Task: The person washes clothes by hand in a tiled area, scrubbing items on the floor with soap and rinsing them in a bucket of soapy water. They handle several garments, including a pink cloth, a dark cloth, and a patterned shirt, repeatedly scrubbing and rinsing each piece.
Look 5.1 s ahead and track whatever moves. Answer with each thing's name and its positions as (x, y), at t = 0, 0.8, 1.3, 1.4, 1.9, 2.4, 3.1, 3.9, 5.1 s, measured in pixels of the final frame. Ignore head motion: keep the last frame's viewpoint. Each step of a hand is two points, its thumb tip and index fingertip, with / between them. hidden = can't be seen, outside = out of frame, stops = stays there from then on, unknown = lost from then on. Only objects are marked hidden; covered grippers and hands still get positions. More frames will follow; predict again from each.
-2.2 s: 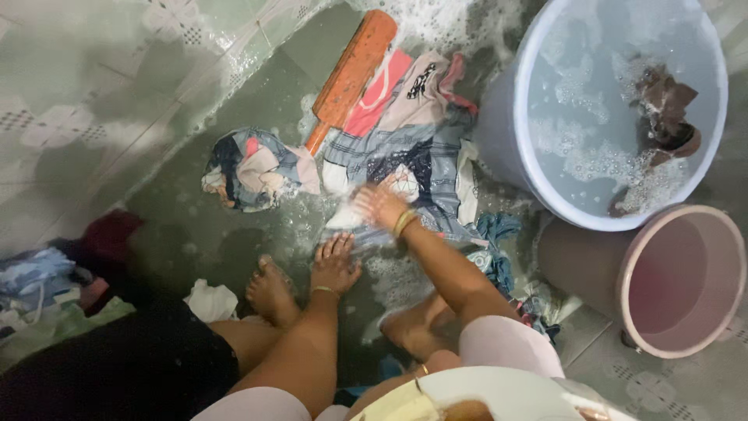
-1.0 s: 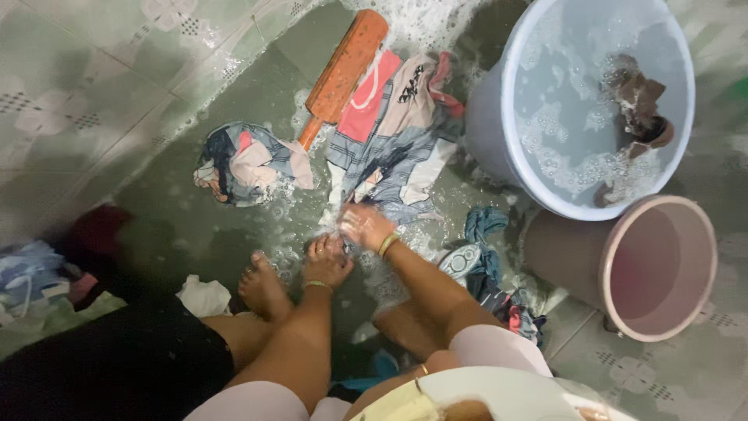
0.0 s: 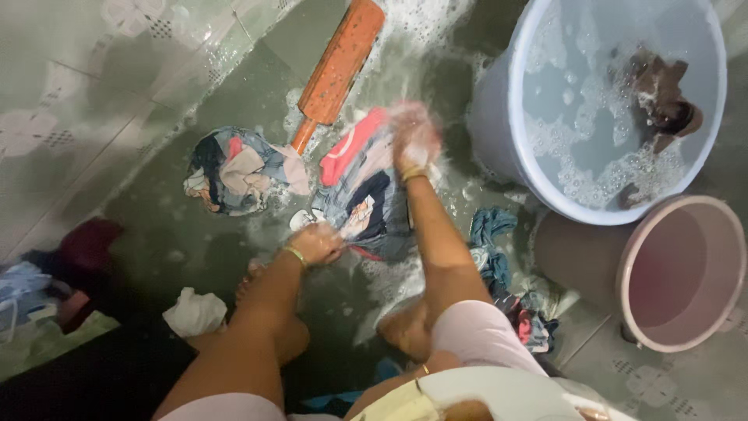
patterned grey, pink and navy garment: (368, 187) (371, 191) (370, 186) (391, 177) (396, 172) (386, 178) (392, 185) (403, 181) (384, 150)
white soap bar: (415, 152) (397, 164) (376, 178) (371, 181) (347, 197) (417, 169) (374, 226) (502, 252) (502, 252)
oval scrub brush: (478, 257) (478, 257) (478, 257) (478, 257) (478, 257) (478, 257) (478, 257) (460, 251) (359, 212)
left hand: (339, 251)/(335, 242) (340, 246)/(339, 238) (342, 247)/(346, 229) (344, 248)/(348, 226) (342, 251)/(349, 227) (342, 250)/(346, 224) (336, 253)/(338, 219) (385, 268)/(397, 234) (348, 295)/(370, 263)
right hand: (388, 139)/(386, 127) (389, 171)/(389, 166) (378, 141)/(378, 133) (349, 165)/(343, 158) (360, 184)/(358, 175) (393, 188)/(393, 176) (375, 222)/(382, 214) (428, 224)/(458, 220) (364, 200)/(356, 190)

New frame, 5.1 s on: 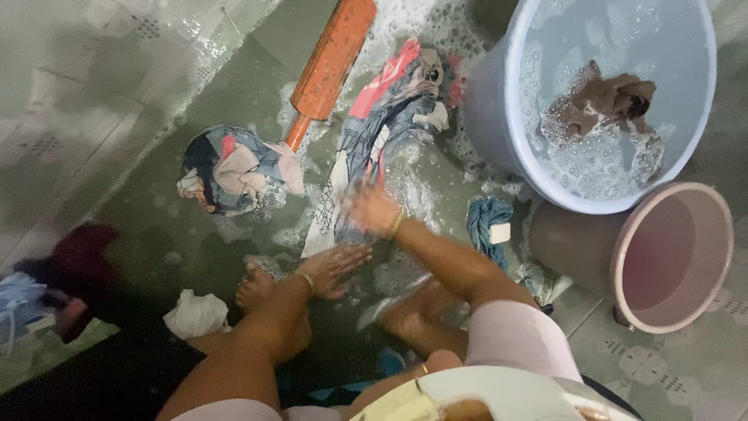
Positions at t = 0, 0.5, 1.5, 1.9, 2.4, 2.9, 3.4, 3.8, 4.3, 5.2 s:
patterned grey, pink and navy garment: (380, 140) (371, 157) (406, 101) (386, 163) (374, 180) (381, 180) (439, 113) (389, 90) (379, 132) (385, 141)
oval scrub brush: (356, 205) (382, 121) (427, 174) (378, 194) (403, 195) (427, 197) (447, 198) (450, 197) (448, 195) hidden
left hand: (348, 288)/(368, 255) (345, 294)/(370, 259) (393, 169)/(401, 137) (356, 272)/(359, 265) (354, 292)/(353, 286) (368, 284)/(364, 266) (431, 89)/(454, 89) (375, 187)/(380, 170) (344, 244)/(365, 221) (335, 305)/(362, 277)
right hand: (361, 192)/(352, 182) (367, 149)/(360, 136) (416, 170)/(432, 154) (377, 190)/(378, 174) (347, 185)/(347, 175) (439, 160)/(458, 149) (430, 189)/(451, 178) (432, 192)/(453, 181) (434, 191)/(456, 176) (371, 183)/(367, 174)

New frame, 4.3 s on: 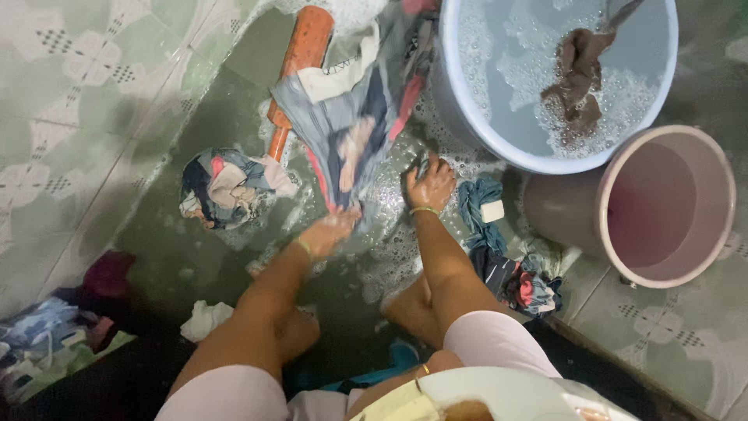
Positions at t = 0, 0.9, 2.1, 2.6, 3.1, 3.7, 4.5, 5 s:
patterned grey, pink and navy garment: (354, 123) (362, 131) (380, 107) (367, 167) (356, 183) (360, 164) (300, 178) (251, 238)
oval scrub brush: (423, 168) hidden (432, 149) (422, 152) hidden hidden (431, 220) (431, 220)
teal underwear: (478, 208) (478, 208) (478, 208) (478, 208) (478, 208) (478, 208) (478, 208) (471, 186)
left hand: (339, 234)/(356, 209) (338, 293)/(361, 263) (387, 173)/(357, 123) (356, 253)/(360, 239) (344, 273)/(349, 265) (354, 269)/(349, 236) (258, 175)/(216, 156) (346, 252)/(330, 232)
right hand: (415, 169)/(434, 151) (354, 172)/(350, 164) (417, 146)/(430, 128) (409, 150)/(420, 131) (360, 116)/(368, 101) (418, 126)/(432, 110) (469, 206)/(494, 198) (480, 190)/(492, 190)

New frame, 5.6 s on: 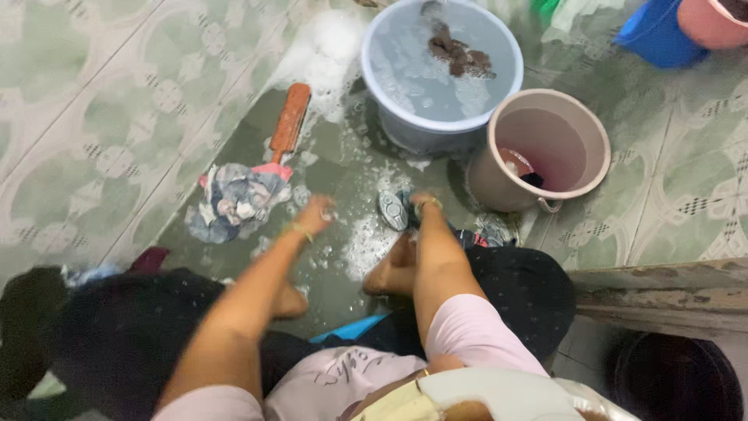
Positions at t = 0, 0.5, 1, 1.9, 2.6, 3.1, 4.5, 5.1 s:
white soap bar: hidden hidden (359, 114) (332, 145) (338, 149) hidden (414, 144) hidden
teal underwear: (411, 206) (351, 138) (333, 166) (308, 177) (320, 177) (316, 154) (311, 163) (328, 158)
left hand: (337, 218)/(336, 202) (288, 173)/(289, 150) (300, 138)/(304, 129) (289, 138)/(287, 129) (287, 156)/(290, 141) (257, 106)/(267, 118) (240, 139)/(221, 122) (236, 148)/(211, 135)
right hand: (408, 194)/(410, 192) (374, 118)/(376, 115) (345, 121)/(351, 121) (315, 157)/(313, 143) (324, 164)/(330, 155) (360, 190)/(379, 179) (398, 126)/(397, 127) (416, 155)/(414, 138)

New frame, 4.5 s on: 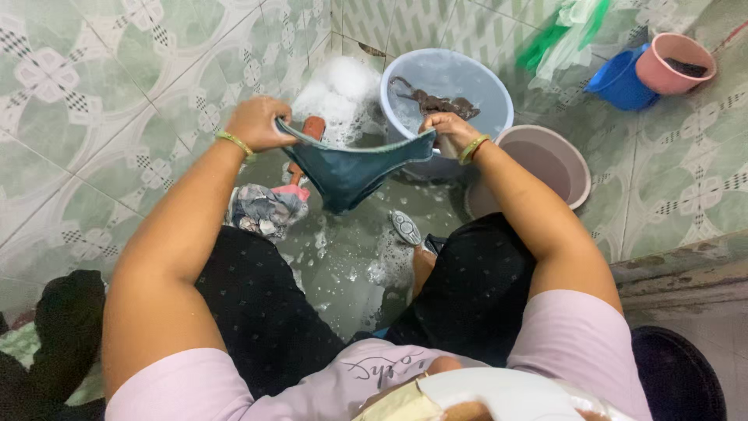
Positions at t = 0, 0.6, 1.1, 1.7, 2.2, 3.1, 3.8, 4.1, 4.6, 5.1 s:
white soap bar: (445, 146) hidden hidden hidden (359, 196) (347, 212) (364, 180) (371, 167) (360, 193) (348, 220)
teal underwear: (348, 167) (360, 165) (381, 224) (348, 201) (340, 182) (346, 195) (350, 197) (352, 198) (347, 199) (356, 196)
left hand: (296, 139)/(279, 125) (287, 150)/(265, 138) (316, 207)/(305, 205) (327, 194)/(319, 186) (340, 234)/(335, 222) (350, 246)/(342, 231) (354, 239)/(347, 224) (354, 238)/(348, 226) stops
right hand: (429, 134)/(429, 134) (441, 161)/(437, 148) (444, 155)/(450, 156) (405, 187)/(400, 183) (360, 199)/(354, 191) (347, 205)/(340, 198) (361, 171)/(360, 166) (362, 170)/(360, 170) (347, 186)/(344, 179) (350, 221)/(344, 216)

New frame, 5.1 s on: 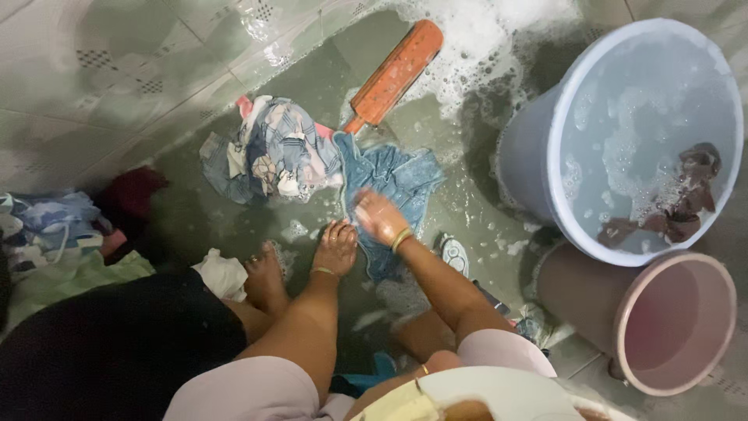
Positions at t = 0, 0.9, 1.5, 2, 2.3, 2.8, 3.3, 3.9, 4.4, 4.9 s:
white soap bar: (362, 214) hidden hidden hidden hidden hidden (389, 190) (361, 194) (350, 213) (402, 189)
teal underwear: (389, 189) (380, 197) (388, 190) (382, 204) (382, 204) (382, 191) (371, 204) (389, 192) (385, 191) (372, 198)
right hand: (364, 218)/(361, 205) (398, 164)/(400, 161) (341, 218)/(333, 209) (411, 164)/(411, 157) (433, 161)/(438, 149) (354, 230)/(355, 218) (386, 190)/(387, 184) (365, 196)/(363, 184) (359, 213)/(354, 204) (399, 191)/(409, 179)

